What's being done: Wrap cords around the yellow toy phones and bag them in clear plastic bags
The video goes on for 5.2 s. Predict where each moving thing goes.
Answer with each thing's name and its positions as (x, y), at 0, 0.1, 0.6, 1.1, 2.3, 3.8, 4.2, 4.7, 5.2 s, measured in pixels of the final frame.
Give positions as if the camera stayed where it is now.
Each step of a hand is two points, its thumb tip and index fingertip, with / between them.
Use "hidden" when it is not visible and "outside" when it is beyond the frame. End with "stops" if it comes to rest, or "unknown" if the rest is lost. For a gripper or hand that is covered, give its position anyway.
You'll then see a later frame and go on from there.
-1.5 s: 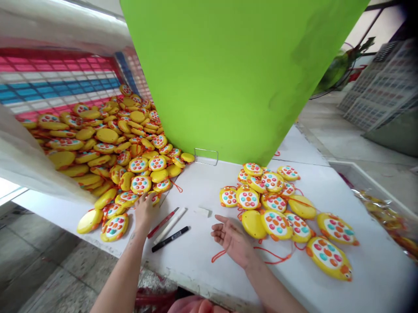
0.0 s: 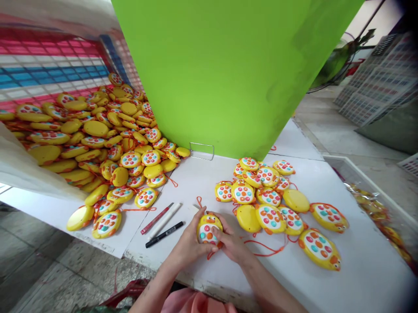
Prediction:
yellow toy phone with orange cord: (210, 230) (210, 230) (209, 231) (224, 215) (259, 188) stops
yellow toy phone with orange cord: (146, 198) (146, 198) (146, 198) (146, 198) (194, 224) (217, 220) (214, 224) (215, 225) (218, 225)
left hand: (217, 246)/(205, 208) (214, 244)/(205, 208) (207, 228)/(203, 208) (168, 199)/(165, 191) (198, 234)/(196, 213) (216, 228)/(208, 208) (212, 222)/(210, 212) (212, 223)/(210, 213) (225, 239)/(211, 211)
right hand: (213, 228)/(210, 214) (214, 228)/(209, 214) (216, 228)/(209, 212) (235, 217)/(226, 206) (248, 183)/(244, 178) (224, 220)/(221, 204) (221, 228)/(216, 206) (220, 229)/(216, 209) (222, 224)/(218, 209)

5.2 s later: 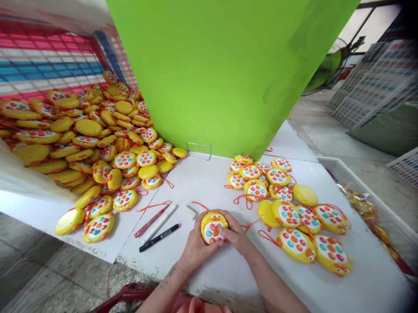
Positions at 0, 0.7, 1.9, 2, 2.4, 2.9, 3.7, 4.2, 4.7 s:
yellow toy phone with orange cord: (214, 228) (212, 230) (213, 225) (213, 225) (212, 226) (212, 228) (214, 228) (214, 227) (216, 248)
left hand: (221, 242)/(208, 213) (210, 226)/(209, 217) (216, 232)/(203, 210) (216, 232)/(204, 210) (218, 235)/(205, 211) (208, 224)/(208, 215) (223, 242)/(206, 211) (211, 229)/(206, 212) (201, 227)/(201, 211)
right hand: (219, 227)/(214, 211) (217, 228)/(212, 213) (222, 221)/(215, 207) (224, 220)/(215, 207) (219, 226)/(214, 208) (217, 233)/(213, 209) (220, 224)/(216, 211) (213, 236)/(215, 205) (226, 228)/(222, 208)

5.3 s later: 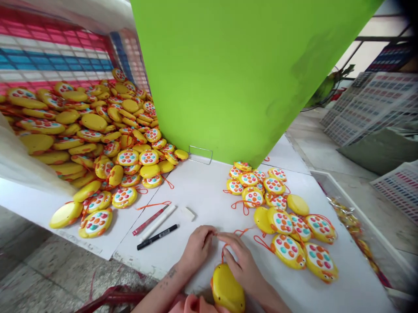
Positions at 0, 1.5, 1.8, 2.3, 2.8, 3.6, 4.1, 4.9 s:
yellow toy phone with orange cord: (227, 288) (216, 233) (215, 235) (216, 233) stops
left hand: (211, 236)/(217, 232) (211, 230)/(210, 215) (212, 230)/(211, 220) (222, 245)/(213, 217) (217, 239)/(213, 216) (210, 231)/(213, 216) (221, 248)/(214, 218) (221, 245)/(214, 218)
right hand: (229, 251)/(219, 237) (219, 238)/(220, 215) (217, 244)/(218, 217) (224, 232)/(219, 216) (221, 233)/(219, 223) (219, 240)/(219, 221) (225, 231)/(220, 219) (222, 232)/(219, 223)

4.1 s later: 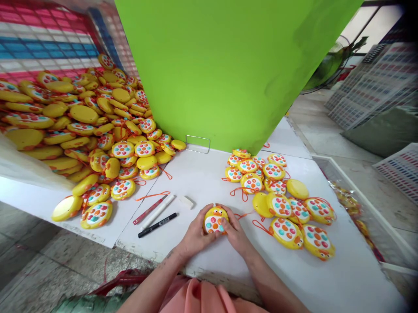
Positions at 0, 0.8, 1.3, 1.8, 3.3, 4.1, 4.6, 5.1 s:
left hand: (219, 233)/(211, 206) (218, 230)/(212, 205) (213, 220)/(212, 210) (221, 238)/(211, 204) (218, 231)/(210, 204) (219, 234)/(215, 209) (215, 224)/(214, 210) (223, 238)/(213, 206)
right hand: (222, 218)/(218, 207) (219, 218)/(217, 210) (219, 221)/(215, 207) (221, 217)/(215, 209) (217, 228)/(215, 207) (224, 218)/(217, 207) stops

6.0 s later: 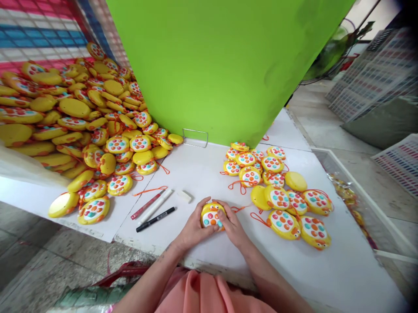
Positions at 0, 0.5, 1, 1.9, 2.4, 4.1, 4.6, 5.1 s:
yellow toy phone with orange cord: (175, 138) (175, 138) (175, 138) (175, 138) (175, 138) (191, 168) (194, 172) (194, 172)
left hand: (218, 227)/(210, 199) (218, 226)/(211, 201) (218, 224)/(212, 202) (217, 224)/(210, 199) (202, 214)/(206, 196) (183, 172)/(189, 160) (178, 140)/(171, 131) (177, 163)/(177, 152)
right hand: (219, 210)/(214, 203) (219, 210)/(214, 202) (219, 210)/(213, 201) (221, 210)/(215, 200) (218, 214)/(218, 197) (232, 198)/(224, 194) unknown

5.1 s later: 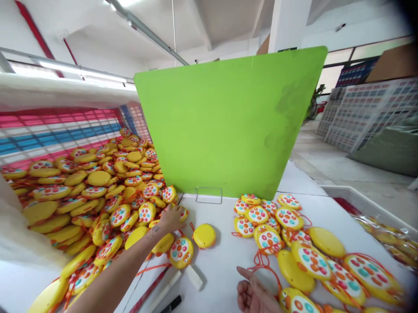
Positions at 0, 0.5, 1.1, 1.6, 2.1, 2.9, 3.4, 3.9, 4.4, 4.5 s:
yellow toy phone with orange cord: (204, 235) (206, 236) (239, 291) outside outside outside outside stops
yellow toy phone with orange cord: (181, 252) (181, 252) (181, 252) (181, 252) (181, 252) (181, 252) (184, 247) (198, 241) outside outside
left hand: (185, 225)/(185, 211) (209, 246)/(207, 221) (236, 311)/(238, 286) outside/(216, 292) outside/(217, 293) outside/(217, 282) (200, 256)/(200, 234) (207, 250)/(203, 231) outside/(217, 292) outside/(214, 294)
right hand: (252, 278)/(241, 272) (254, 282)/(240, 273) outside/(235, 278) outside/(233, 297) outside/(227, 301) outside/(232, 300) (249, 306)/(236, 292) outside/(229, 295) outside/(226, 307) outside/(225, 304)

